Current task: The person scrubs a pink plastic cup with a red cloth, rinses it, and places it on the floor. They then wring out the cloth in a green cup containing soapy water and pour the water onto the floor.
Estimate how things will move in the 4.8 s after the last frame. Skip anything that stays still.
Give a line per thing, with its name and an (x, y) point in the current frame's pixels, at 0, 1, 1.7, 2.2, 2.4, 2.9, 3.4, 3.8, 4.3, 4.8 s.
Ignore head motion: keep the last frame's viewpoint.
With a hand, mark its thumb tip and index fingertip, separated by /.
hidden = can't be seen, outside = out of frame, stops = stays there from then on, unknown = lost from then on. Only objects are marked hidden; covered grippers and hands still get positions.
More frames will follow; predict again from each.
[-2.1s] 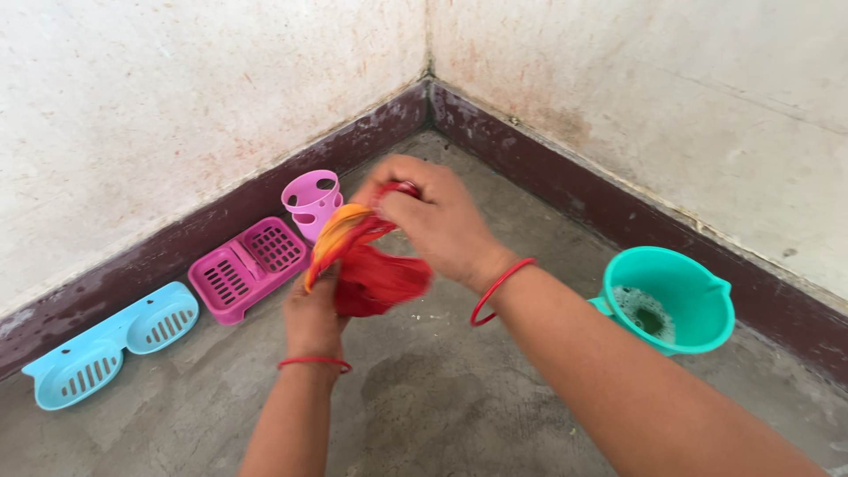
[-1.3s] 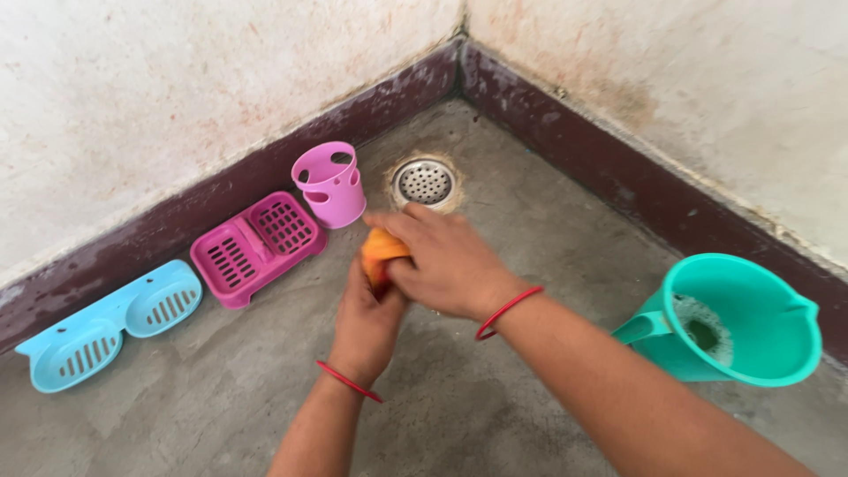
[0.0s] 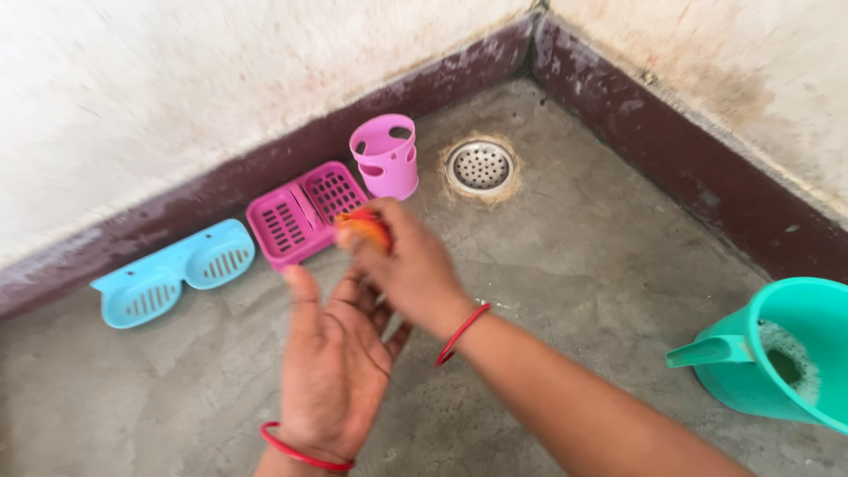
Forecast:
red and orange cloth: (366, 228) hidden hidden hidden hidden hidden hidden hidden (783, 338) hidden
left hand: (287, 278)/(386, 254) (552, 97)/(695, 15) outside/(840, 264) (819, 269)/(809, 273) (801, 282)/(796, 279) (751, 326)/(734, 300) (760, 327)/(784, 299) (714, 353)/(733, 305) (811, 293)/(795, 266) (774, 205)/(837, 237)
right hand: (347, 240)/(358, 222) outside/(464, 42) outside (845, 317)/(847, 307) (818, 344)/(799, 325) (812, 308)/(800, 298) (713, 366)/(710, 324) (686, 377)/(668, 335) (726, 304)/(720, 320) outside/(831, 229)

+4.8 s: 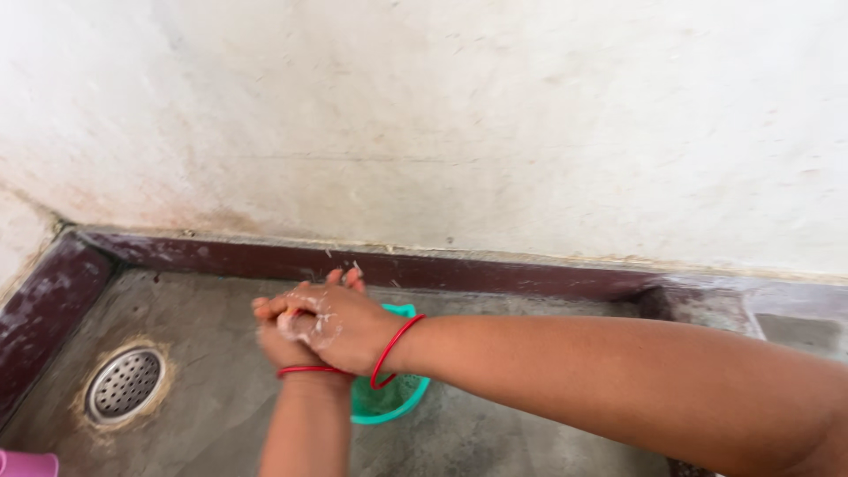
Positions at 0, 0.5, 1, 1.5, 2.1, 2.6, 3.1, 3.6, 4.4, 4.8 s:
red and orange cloth: hidden hidden hidden hidden (333, 321) (317, 284) (282, 291) (334, 291) (293, 327) (362, 318)
left hand: (256, 292)/(314, 278) (220, 292)/(297, 279) (262, 300)/(316, 276) (277, 295)/(295, 286) (325, 312)/(319, 291) (284, 284)/(311, 315) (177, 338)/(190, 350) (255, 329)/(236, 326) (242, 327)/(250, 313) (349, 304)/(352, 289)
right hand: (282, 326)/(261, 309) (303, 312)/(293, 318) (274, 301)/(279, 324) (275, 292)/(275, 318) (292, 275)/(299, 275) (286, 223)/(324, 233) (273, 217)/(283, 203) (319, 245)/(292, 226) (335, 268)/(341, 258) (289, 266)/(296, 267)

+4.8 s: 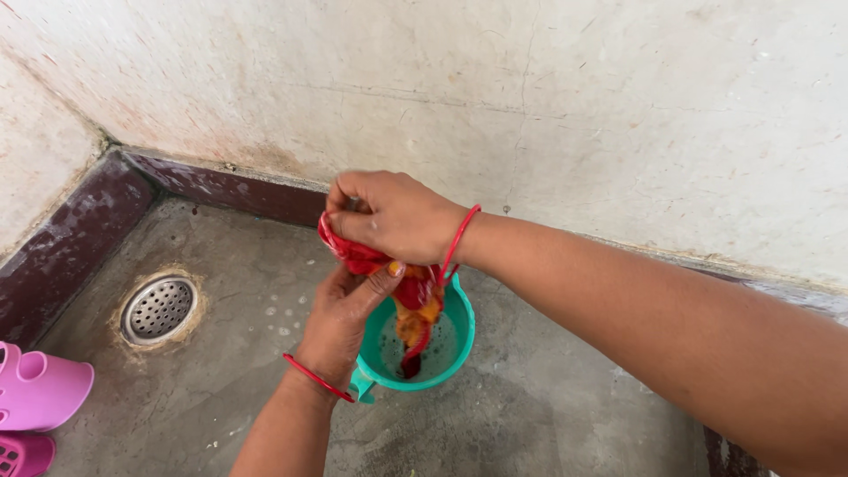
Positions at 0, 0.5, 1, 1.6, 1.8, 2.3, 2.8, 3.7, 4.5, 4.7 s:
red and orange cloth: (404, 285) (394, 277) (377, 268) (376, 268) (397, 309) hidden hidden (372, 263) (371, 255) (370, 253)
left hand: (393, 268)/(396, 253) (341, 292)/(343, 285) (318, 265)/(301, 296) (297, 271)/(292, 253) (327, 278)/(330, 270) (388, 286)/(396, 303) (385, 293)/(407, 296) (332, 253)/(378, 231) (304, 214)/(336, 207) (343, 226)/(367, 205)
right hand: (336, 219)/(341, 220) (345, 200)/(370, 220) (365, 140)/(382, 168) (344, 224)/(370, 204) (357, 289)/(355, 272) (426, 375)/(424, 367) (408, 326)/(404, 323) (351, 220)/(340, 227) (320, 239)/(297, 240) (341, 190)/(323, 220)

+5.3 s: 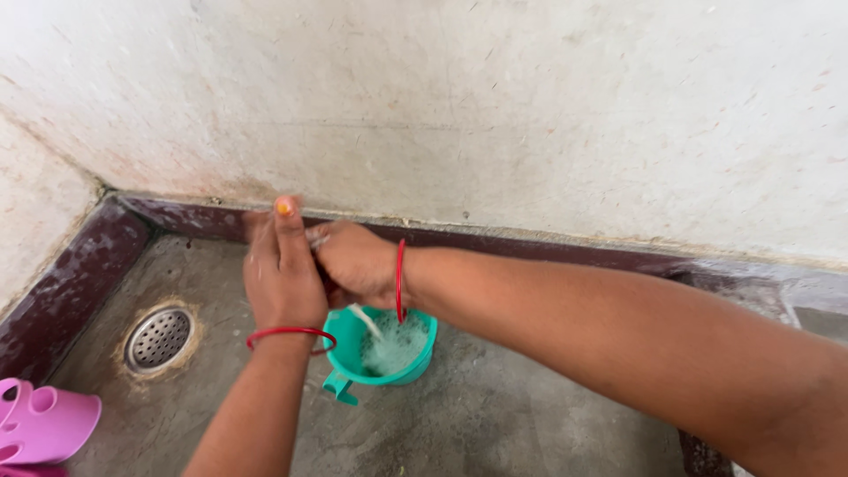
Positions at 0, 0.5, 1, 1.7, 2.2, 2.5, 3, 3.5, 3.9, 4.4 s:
red and orange cloth: (327, 284) hidden hidden hidden (347, 312) (347, 305) (318, 222) (297, 228) (301, 239) (284, 222)
left hand: (284, 200)/(296, 203) (332, 210)/(323, 238) (315, 199)/(312, 232) (305, 217)/(345, 241) (330, 217)/(325, 272) (322, 215)/(324, 275) (296, 218)/(286, 206) (285, 224)/(307, 206) (262, 241)/(295, 206) (354, 275)/(235, 185)
right hand: (291, 255)/(286, 268) (308, 261)/(303, 259) (314, 287)/(324, 276) (316, 339)/(275, 281) (310, 337)/(228, 261) (311, 316)/(257, 251) (293, 248)/(268, 174) (282, 268)/(263, 240) (279, 260)/(266, 256) (276, 238)/(283, 238)

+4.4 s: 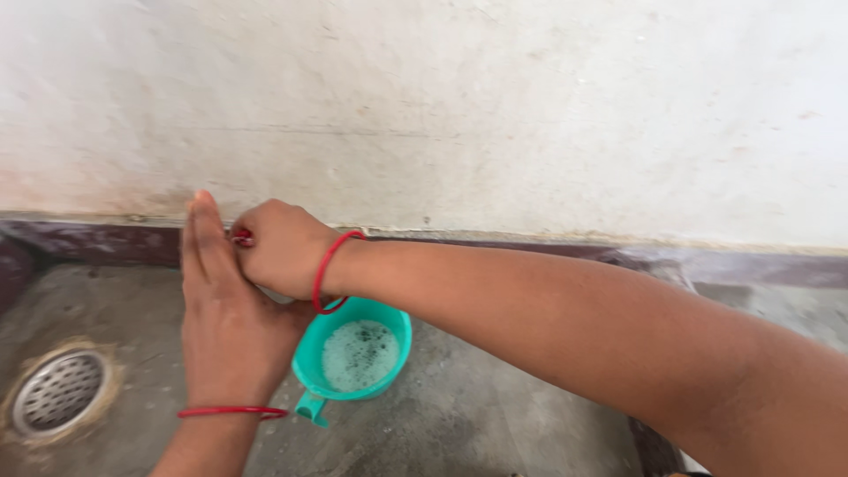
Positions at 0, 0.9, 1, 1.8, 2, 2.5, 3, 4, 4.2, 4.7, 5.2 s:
red and orange cloth: (244, 238) hidden hidden (291, 307) (290, 298) (256, 328) (244, 351) (156, 384) (190, 431) (214, 359) (234, 298)
left hand: (324, 288)/(194, 199) (318, 307)/(310, 248) (322, 309)/(314, 250) (310, 327)/(290, 306) (285, 327)/(281, 313) (291, 341)/(273, 299) (206, 401)/(212, 369) (190, 423)/(199, 357) (247, 441)/(227, 413) (276, 343)/(275, 309) (275, 299)/(270, 323)
right hand: (232, 257)/(236, 258) (287, 283)/(294, 290) (290, 285)/(292, 290) (297, 342)/(292, 290) (285, 322)/(306, 301) (255, 346)/(243, 303) (251, 321)/(274, 304) (251, 395)/(184, 409) (229, 449)/(148, 464) (313, 341)/(317, 335) (285, 322)/(199, 294)

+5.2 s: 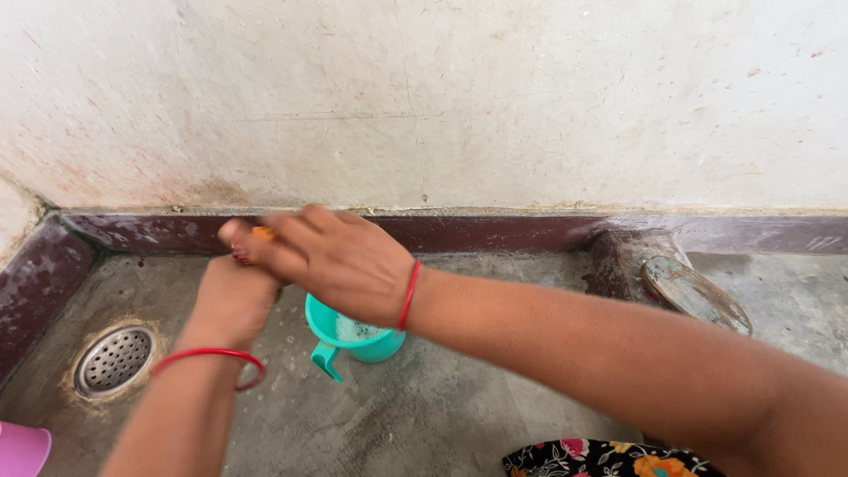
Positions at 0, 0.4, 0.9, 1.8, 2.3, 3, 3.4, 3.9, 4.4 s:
red and orange cloth: (254, 242) hidden hidden (241, 321) (175, 381) (19, 467) outside outside outside
green plastic mug: (358, 326) (358, 326) (358, 326) (359, 309) (293, 374) (154, 413) (126, 413) (122, 397) (98, 379)
left hand: (289, 251)/(285, 273) (318, 303)/(306, 288) (298, 236)/(293, 246) (286, 323)/(260, 327) (217, 361)/(212, 362) (78, 421)/(59, 422) (49, 430)/(32, 427) (57, 447)/(56, 439) (31, 401)/(36, 398)
right hand: (297, 258)/(228, 225) (295, 246)/(305, 242) (336, 243)/(330, 238) (393, 364)/(376, 323) (297, 357)/(288, 351) (100, 394)/(113, 366) (83, 385)/(108, 359) (90, 362)/(121, 344) (89, 330)/(121, 315)

